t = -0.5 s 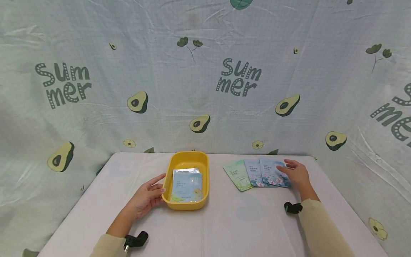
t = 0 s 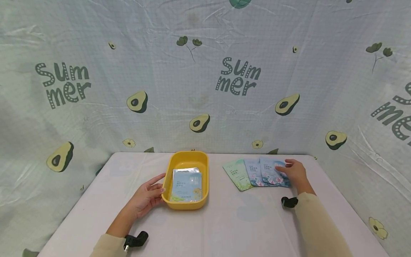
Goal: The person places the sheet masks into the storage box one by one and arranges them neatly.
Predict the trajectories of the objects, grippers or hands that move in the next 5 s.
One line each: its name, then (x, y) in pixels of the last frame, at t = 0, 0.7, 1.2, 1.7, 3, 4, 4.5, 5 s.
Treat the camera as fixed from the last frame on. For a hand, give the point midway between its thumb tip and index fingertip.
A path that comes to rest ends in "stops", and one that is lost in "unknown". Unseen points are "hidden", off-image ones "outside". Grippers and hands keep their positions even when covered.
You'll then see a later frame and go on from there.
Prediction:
blue floral sheet mask packet: (274, 172) (273, 173) (274, 173) (275, 174) (272, 177) (272, 182) (269, 185) (264, 189)
right hand: (279, 165) (279, 168) (279, 167) (279, 166) (279, 168) (278, 172) (276, 175) (270, 177)

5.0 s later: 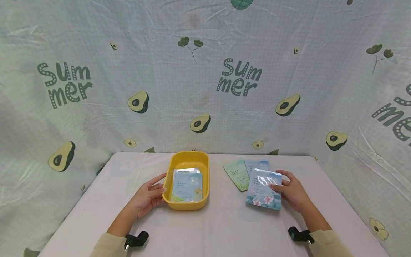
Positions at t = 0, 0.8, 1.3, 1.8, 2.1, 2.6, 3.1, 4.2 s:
blue floral sheet mask packet: (265, 189) (252, 192) (238, 192) (223, 190) (215, 187) (204, 183) (196, 182) (191, 184)
right hand: (270, 178) (257, 179) (244, 178) (230, 175) (221, 173) (211, 169) (203, 167) (197, 168)

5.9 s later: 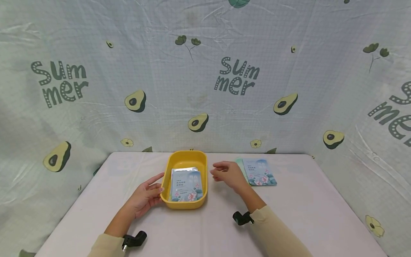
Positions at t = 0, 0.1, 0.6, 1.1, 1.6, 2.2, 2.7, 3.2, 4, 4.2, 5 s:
right hand: (209, 168) (212, 168) (224, 168) (239, 167) (251, 163) (258, 161) (259, 159) (260, 159) (259, 162) stops

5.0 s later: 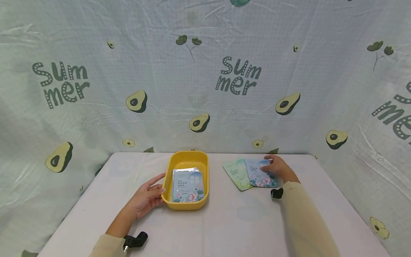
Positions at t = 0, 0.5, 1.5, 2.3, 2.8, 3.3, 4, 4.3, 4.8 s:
blue floral sheet mask packet: (261, 173) (261, 173) (260, 174) (260, 178) (260, 182) (258, 184) (252, 190) (248, 193) (242, 195)
right hand: (261, 164) (261, 164) (261, 165) (263, 168) (262, 171) (261, 172) (256, 177) (252, 178) (246, 178)

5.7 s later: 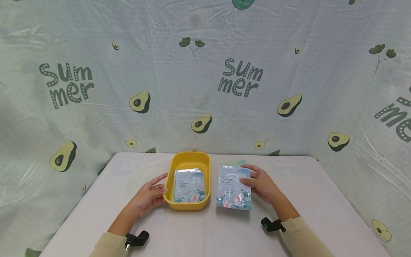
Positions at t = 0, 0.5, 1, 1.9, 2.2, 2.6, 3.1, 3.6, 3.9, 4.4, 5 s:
blue floral sheet mask packet: (234, 188) (224, 183) (216, 182) (205, 180) (202, 181) (197, 181) (195, 182) (193, 184) stops
right hand: (238, 173) (228, 168) (220, 167) (208, 164) (205, 164) (200, 164) (198, 166) (201, 167) (201, 168) (203, 168) (215, 166)

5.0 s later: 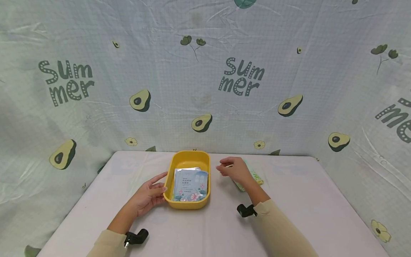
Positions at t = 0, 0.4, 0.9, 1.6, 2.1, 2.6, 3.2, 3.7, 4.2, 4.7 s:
green sheet mask packet: (255, 176) (255, 176) (255, 176) (255, 176) (255, 176) (244, 177) (244, 176) (245, 176) (244, 177) (242, 178)
right hand: (215, 165) (225, 164) (236, 162) (240, 158) (237, 161) (237, 163) (238, 163) (239, 163) stops

